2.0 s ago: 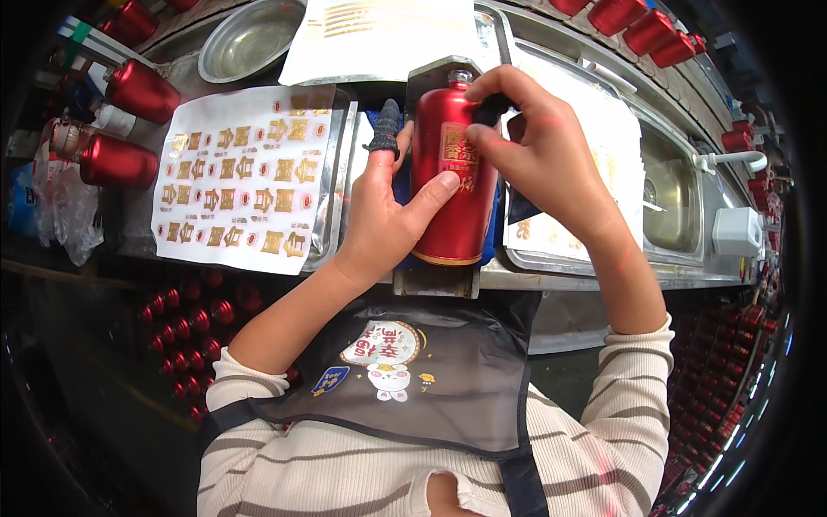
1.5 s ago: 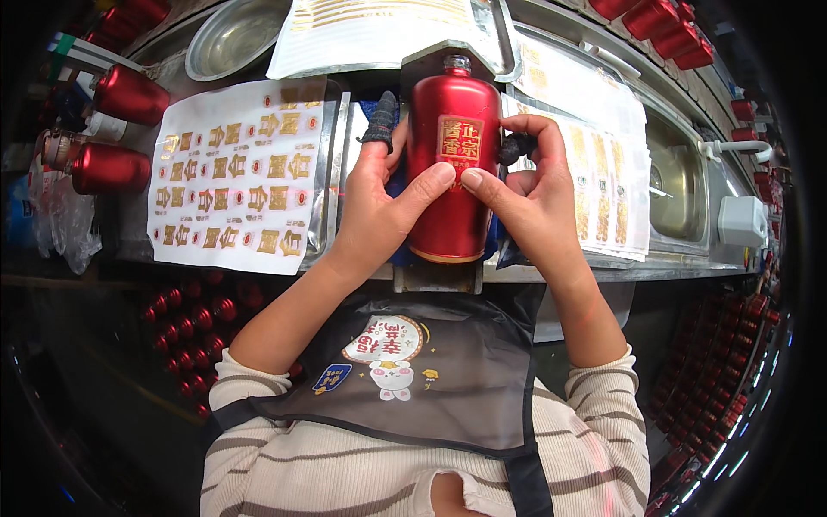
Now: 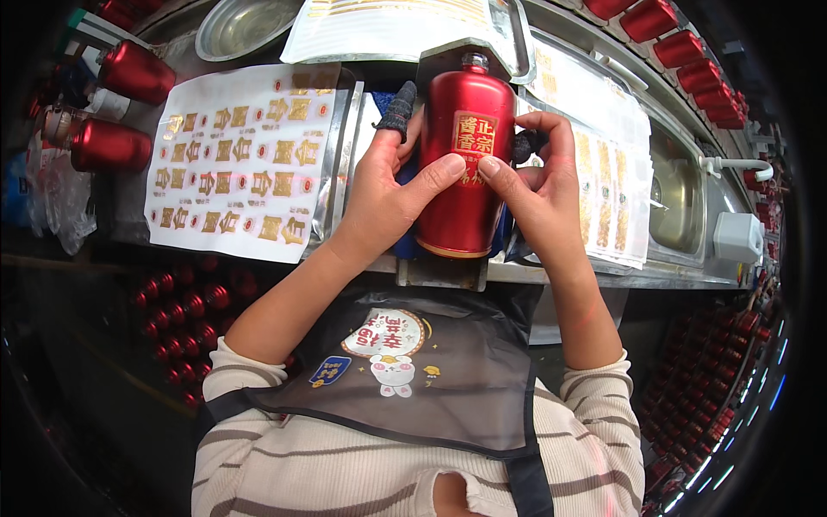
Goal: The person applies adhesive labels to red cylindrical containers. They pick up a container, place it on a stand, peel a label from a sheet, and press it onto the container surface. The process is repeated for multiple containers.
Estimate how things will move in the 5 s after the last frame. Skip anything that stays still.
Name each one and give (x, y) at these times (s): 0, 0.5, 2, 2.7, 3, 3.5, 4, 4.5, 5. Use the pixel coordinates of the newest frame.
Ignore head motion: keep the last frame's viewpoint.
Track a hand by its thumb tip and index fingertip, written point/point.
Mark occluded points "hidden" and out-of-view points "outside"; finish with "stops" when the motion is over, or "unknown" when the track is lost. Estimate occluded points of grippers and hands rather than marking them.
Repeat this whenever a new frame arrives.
red bottle: (465, 162) (467, 161) (471, 161) (465, 160) (469, 159) (488, 164) (488, 164) (488, 164) (464, 158)
dark blue squeegee: (519, 243) (518, 246) hidden (524, 257) (497, 261) (557, 251) (558, 259) (551, 262) (527, 251)
gold two-character label: (230, 118) (230, 118) (230, 118) (230, 118) (230, 118) (230, 118) (224, 97) (220, 91) (475, 186)
left hand: (458, 161)/(435, 126) (463, 162)/(439, 116) (420, 194)/(388, 102) (468, 263)/(442, 132) (468, 259)/(459, 151) (351, 162)/(324, 108) (236, 82)/(208, 71) (229, 77)/(229, 71) (471, 139)/(475, 121)
right hand: (486, 158)/(518, 123) (487, 156)/(520, 122) (497, 181)/(497, 177) (508, 189)/(515, 178) (484, 206)/(515, 172) (550, 189)/(552, 171) (552, 199)/(554, 180) (546, 212)/(554, 184) (487, 249)/(512, 166)

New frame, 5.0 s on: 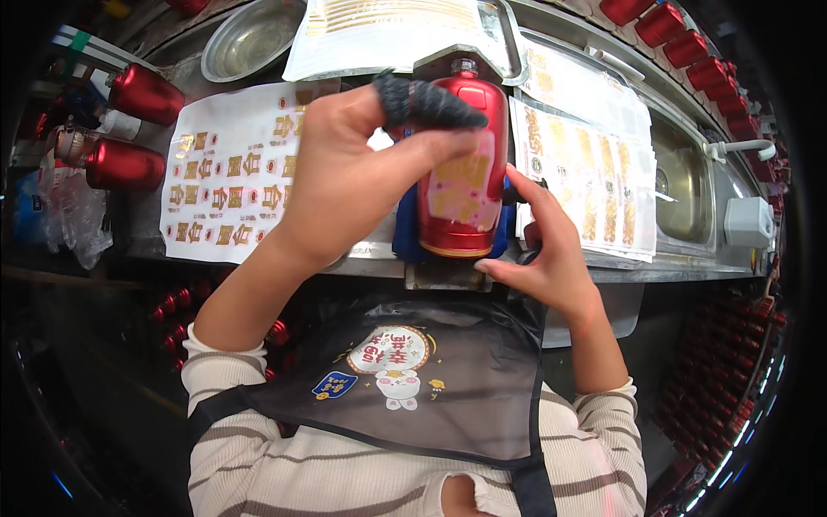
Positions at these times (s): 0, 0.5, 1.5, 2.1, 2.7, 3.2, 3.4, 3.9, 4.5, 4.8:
dark blue squeegee: (534, 255) (504, 243) (516, 197) (524, 194) (502, 191) (504, 235) (500, 232) (498, 214) (492, 188) (493, 188)
gold two-character label: (460, 181) (456, 154) stops
left hand: (459, 139)/(461, 121) (456, 98)/(455, 78) (462, 187)/(420, 121) (432, 124)/(406, 108) (450, 98)/(413, 112) (446, 139)/(416, 129) (451, 148)/(417, 138) (451, 124)/(414, 119) (453, 109)/(416, 113) (452, 105)/(420, 113)
right hand: (492, 256)/(511, 168) (470, 183)/(496, 126) (468, 175)/(467, 103) (502, 118)/(501, 96) (469, 112)/(482, 99) (489, 141)/(504, 111) (480, 150)/(502, 112) (473, 130)/(499, 107) (467, 106)/(487, 96) (466, 103)/(488, 97)

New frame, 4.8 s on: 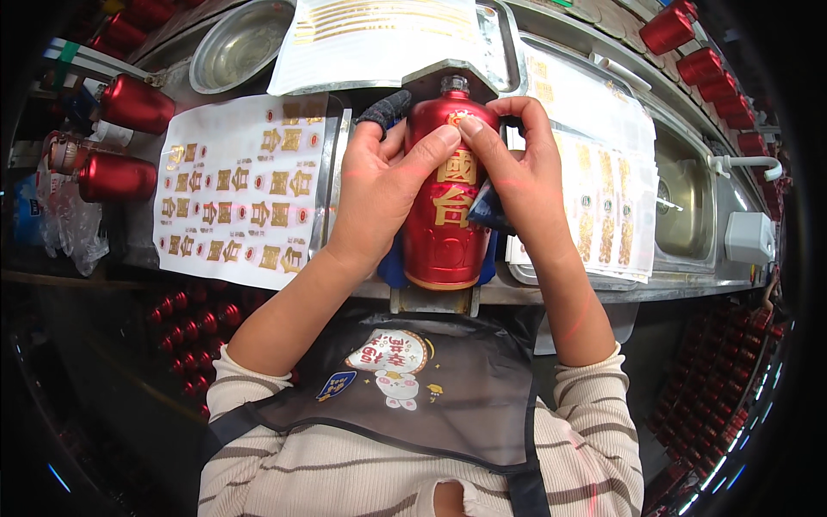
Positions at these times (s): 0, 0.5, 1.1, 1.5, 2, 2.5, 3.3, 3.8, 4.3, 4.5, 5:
dark blue squeegee: (488, 209) (503, 206) (500, 268) (505, 265) (491, 267) (488, 246) (540, 189) (529, 95) (420, 290) (461, 267) (536, 204)
left hand: (449, 128)/(416, 130) (452, 121)/(411, 126) (443, 206)/(400, 188) (427, 186)/(396, 185) (440, 193)/(409, 185) (452, 160)/(421, 146) (447, 217)/(405, 161) (450, 222)/(413, 168) (403, 190)/(395, 149) (444, 205)/(414, 154) (451, 226)/(454, 179)
right hand: (464, 122)/(488, 111) (480, 128)/(490, 111) (478, 198)/(497, 150) (482, 192)/(496, 151) (470, 188)/(496, 150) (474, 162)/(497, 136) (539, 179)/(547, 152) (511, 113)/(519, 79) (449, 301)/(438, 290) (481, 264)/(483, 253) (537, 192)/(551, 176)

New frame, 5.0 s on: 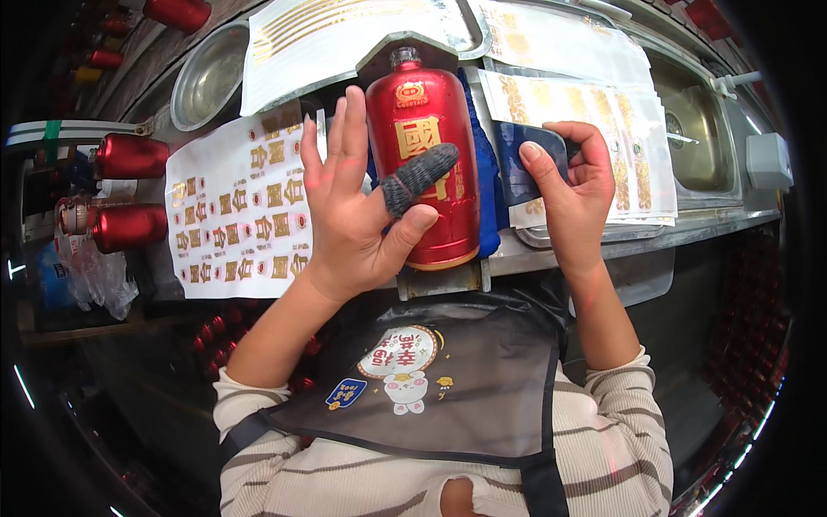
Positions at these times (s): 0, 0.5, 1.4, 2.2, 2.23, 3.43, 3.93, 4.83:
dark blue squeegee: (527, 160) (484, 248) (472, 255) (491, 83) (467, 77) (649, 218) (684, 204) (548, 322)
gold strip label with green emblem: (638, 149) (638, 149) (638, 149) hidden hidden (642, 167) (663, 143) (438, 273)
left hand: (433, 203)/(428, 153) (430, 208)/(406, 181) (396, 213)/(395, 177) (428, 239)/(418, 206) (421, 252)/(415, 210) (400, 191)/(374, 151) (366, 192)/(341, 145) (370, 275)/(363, 229)
right hand: (524, 146)/(538, 126) (469, 176)/(480, 154) (445, 175)/(480, 145) (487, 98)/(488, 69) (462, 94)/(453, 71) (649, 168)/(670, 164) (672, 158)/(679, 165) (496, 275)/(509, 266)

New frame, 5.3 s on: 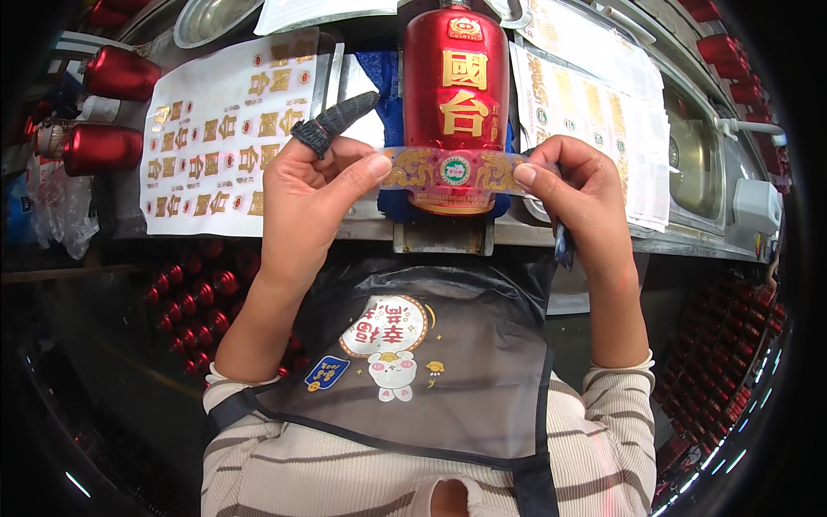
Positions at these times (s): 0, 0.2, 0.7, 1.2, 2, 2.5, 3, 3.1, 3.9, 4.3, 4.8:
dark blue squeegee: (562, 243) (562, 240) (557, 239) (547, 234) (518, 238) (530, 235) (529, 262) (530, 257) (573, 191) (545, 183) (545, 171)
gold strip label with green emblem: (455, 171) (459, 169) (459, 168) (456, 169) (458, 168) (462, 167) (467, 165) (472, 165) (465, 167) stops
left hand: (380, 163)/(370, 133) (387, 157)/(378, 134) (390, 153)/(382, 133) (397, 151)/(385, 141) (426, 152)/(388, 91) (443, 156)/(405, 90) (432, 183)/(389, 93) (436, 187)/(390, 92) (430, 181)/(384, 90) (431, 181)/(393, 96) (469, 156)/(426, 113)
right hand: (519, 172)/(527, 178) (520, 169)/(528, 175) (516, 164)/(525, 172) (507, 165)/(515, 170) (488, 153)/(508, 128) (490, 151)/(507, 122) (489, 181)/(511, 127) (489, 179)/(512, 125) (579, 149)/(574, 141) (532, 170)/(548, 157) (534, 164)/(548, 151)

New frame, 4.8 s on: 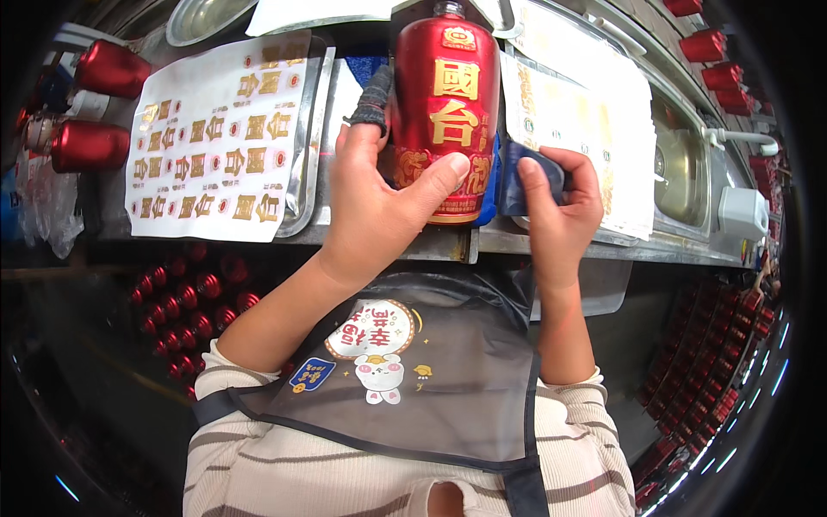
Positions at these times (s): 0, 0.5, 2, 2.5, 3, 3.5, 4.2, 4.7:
dark blue squeegee: (530, 181) (513, 233) (514, 202) (486, 191) (488, 208) (541, 188) (509, 253) (503, 258)
gold two-character label: (455, 101) (459, 98) hidden hidden hidden (485, 109) (400, 101) (394, 100)
left hand: (455, 165)/(413, 121) (429, 254)/(416, 204) (425, 161)/(392, 107) (413, 159)/(392, 96) (379, 187)/(373, 113) (451, 225)/(419, 111) (434, 166)/(405, 121) (449, 192)/(398, 137)
right hand: (519, 173)/(533, 161) (487, 229)/(505, 207) (504, 202)/(536, 177) (465, 211)/(447, 166) (473, 254)/(448, 233) (547, 179)/(544, 160) (479, 169)/(487, 159) (475, 179)/(484, 162)

